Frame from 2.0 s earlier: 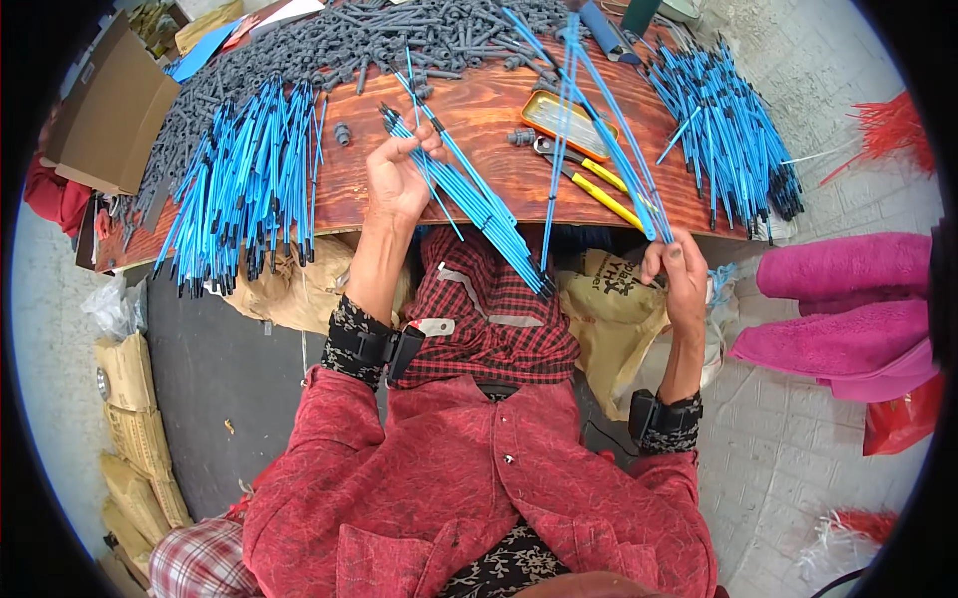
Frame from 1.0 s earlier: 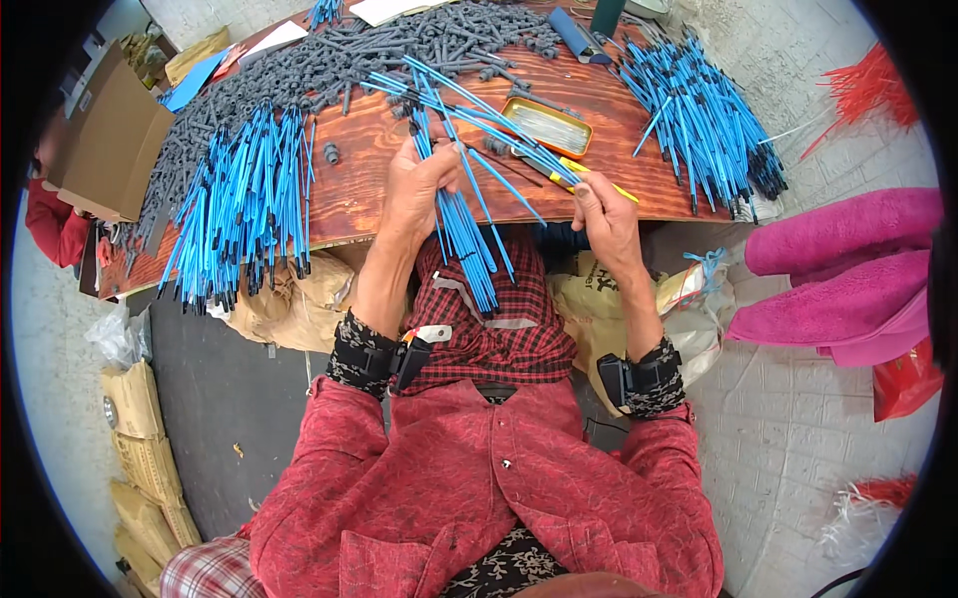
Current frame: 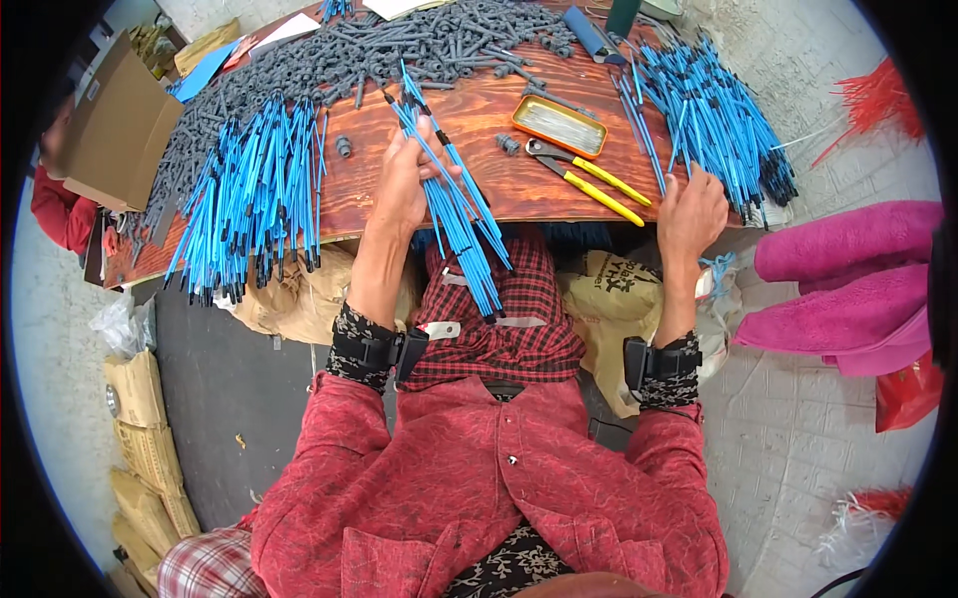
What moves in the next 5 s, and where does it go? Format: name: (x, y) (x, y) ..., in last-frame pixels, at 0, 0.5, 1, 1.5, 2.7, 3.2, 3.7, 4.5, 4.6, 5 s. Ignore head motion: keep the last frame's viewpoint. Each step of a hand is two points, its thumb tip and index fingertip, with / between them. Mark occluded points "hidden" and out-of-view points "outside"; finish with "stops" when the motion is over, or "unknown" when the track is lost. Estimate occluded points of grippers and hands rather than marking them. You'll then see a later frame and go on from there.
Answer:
bundle of blue umbrella ribs: (451, 214) (443, 202) (444, 192) (444, 203) (452, 214) (465, 221) (463, 223) (489, 227) (476, 212) (467, 200)
left hand: (430, 123)/(433, 127) (411, 124)/(420, 112) (409, 127)/(411, 101) (424, 131)/(427, 105) (446, 139)/(447, 122) (455, 149)/(461, 124) (455, 153)/(470, 140) (469, 188)/(497, 169) (450, 159)/(464, 147) (455, 137)/(457, 112)
right hand: (684, 175)/(695, 170) (471, 225)/(488, 204) (490, 225)/(493, 231) (511, 227)/(514, 221) (539, 235)/(541, 229) (534, 241)/(537, 233) (503, 271)/(492, 264) (488, 264)/(481, 207) (491, 256)/(492, 229) (657, 191)/(670, 200)

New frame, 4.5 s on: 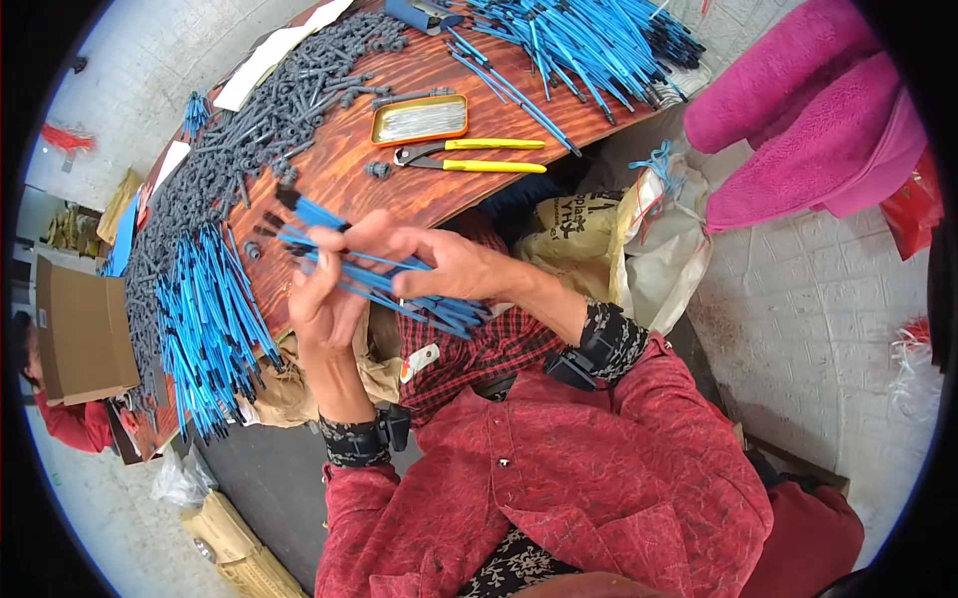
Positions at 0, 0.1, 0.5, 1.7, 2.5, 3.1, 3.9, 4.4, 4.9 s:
bundle of blue umbrella ribs: (374, 269) (365, 256) (360, 245) (359, 243) (362, 253) (363, 254) (355, 296) (359, 239) (359, 247)
blue folding umbrella rib: (515, 93) (515, 93) (499, 82) (416, 184) (387, 205) (401, 224) hidden hidden hidden
left hand: (331, 251)/(349, 216) (314, 226)/(325, 205) (313, 201)/(312, 172) (311, 189)/(308, 180) (310, 199)/(306, 185) (314, 215)/(323, 181) (313, 312)/(340, 244) (306, 195)/(312, 183) (306, 204)/(310, 191)
right hand: (389, 304)/(368, 249) (398, 290)/(393, 259) (547, 124)/(566, 125) (505, 229)/(509, 225) (475, 252)/(475, 243) (472, 273)/(470, 260) (398, 374)/(379, 323) (596, 85)/(599, 84) (580, 87)/(573, 107)

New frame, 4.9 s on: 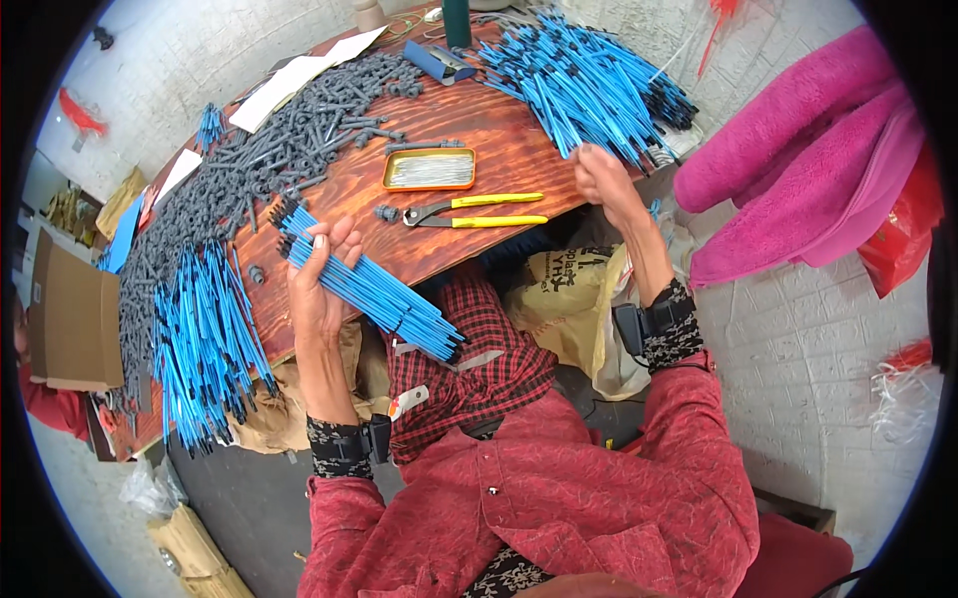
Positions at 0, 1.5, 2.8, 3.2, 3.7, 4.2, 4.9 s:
bundle of blue umbrella ribs: (367, 284) (358, 282) (361, 288) (365, 289) (348, 287) (343, 289) (362, 307)
blue folding umbrella rib: (551, 108) (382, 226) (365, 246) (363, 251) (339, 260) hidden hidden
small gray plastic runner: (386, 214) (386, 214) (386, 214) (394, 237) (403, 266) hidden hidden
left hand: (320, 236)/(324, 224) (312, 235)/(305, 226) (287, 236)/(293, 233) (285, 237)/(291, 232) (278, 244)/(281, 235) (290, 243)/(288, 236) (304, 255)/(304, 240)
right hand: (583, 148)/(575, 167) (469, 251)/(471, 243) (445, 267)/(421, 254) (444, 266)/(429, 241) (407, 271)/(397, 259) (359, 271)/(361, 260) (383, 286)/(384, 291)

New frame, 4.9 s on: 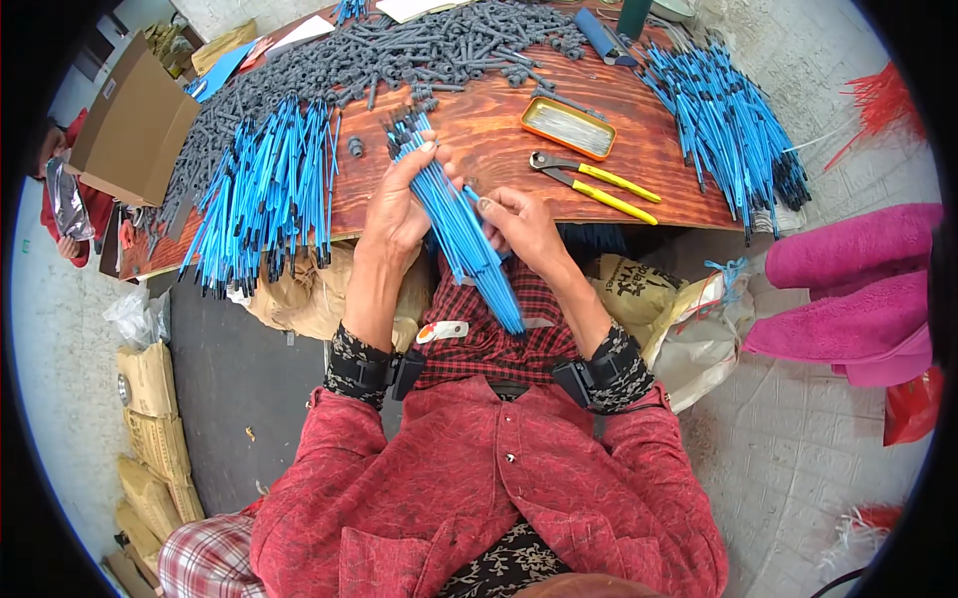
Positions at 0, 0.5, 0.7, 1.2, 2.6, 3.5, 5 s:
bundle of blue umbrella ribs: (455, 221) (456, 220) (461, 214) (468, 207) (476, 215) (458, 203) (456, 201)
left hand: (425, 147)/(429, 135) (467, 183)/(469, 158) (477, 182)/(477, 150) (494, 178)/(493, 162) (499, 191)/(500, 189) (426, 142)/(425, 121) (433, 144)/(430, 128)
right hand: (483, 211)/(479, 218) (455, 264)/(457, 218) (460, 238)/(471, 216) (494, 144)/(490, 133) (478, 144)/(472, 151) (721, 160)/(724, 152) (757, 134)/(756, 136)

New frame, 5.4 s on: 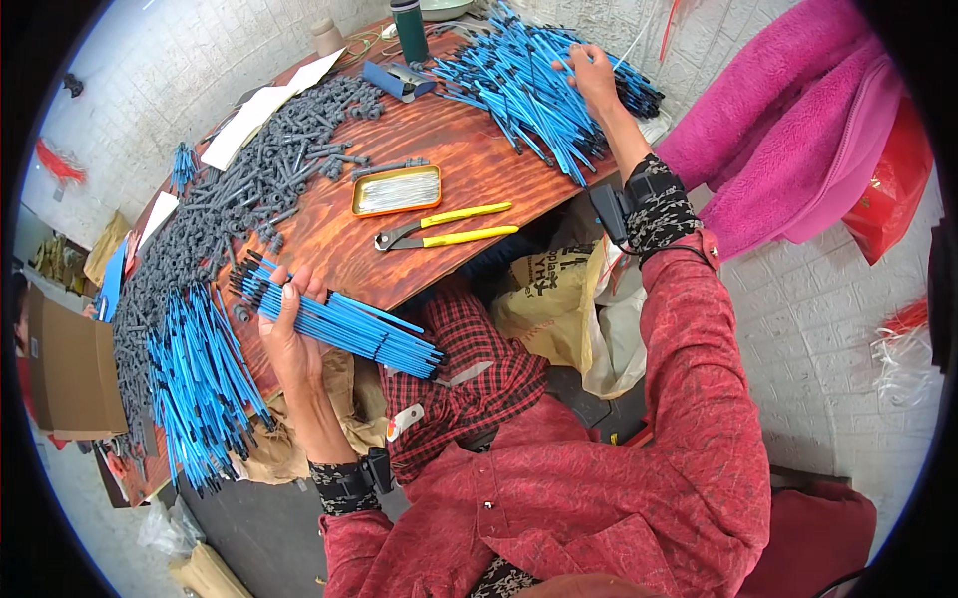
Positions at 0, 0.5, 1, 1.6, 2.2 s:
blue folding umbrella rib: hidden (467, 22) (463, 124) (467, 139) (360, 237)
right hand: (569, 47)/(566, 54) (520, 21)/(514, 15) (521, 96)/(536, 81) (534, 147)/(543, 145) (430, 246)/(432, 240)

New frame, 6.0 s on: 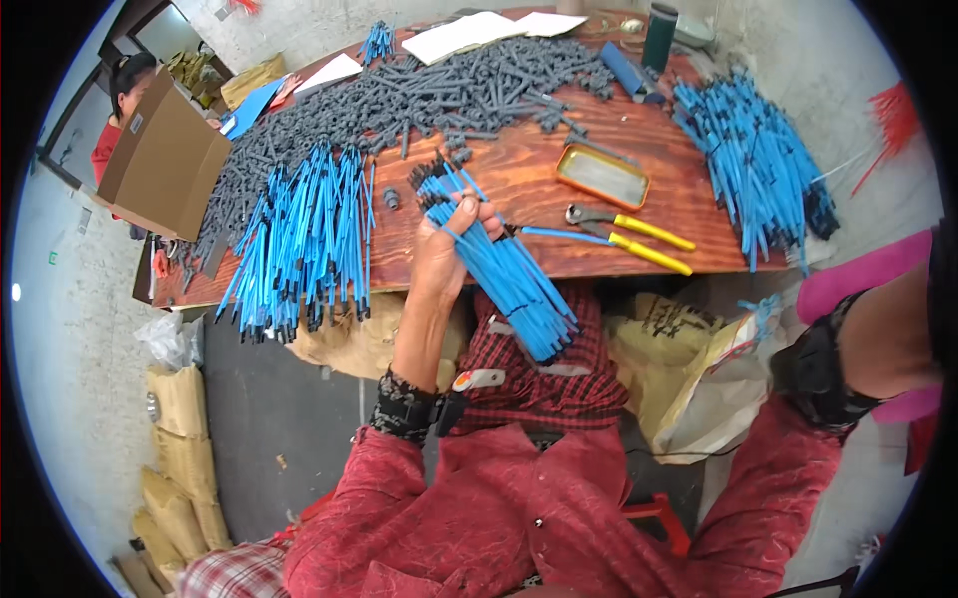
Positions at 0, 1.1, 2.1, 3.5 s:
left hand: (469, 198)/(468, 192) (501, 233)/(506, 211) (520, 222)/(520, 209) (527, 223)/(528, 211)

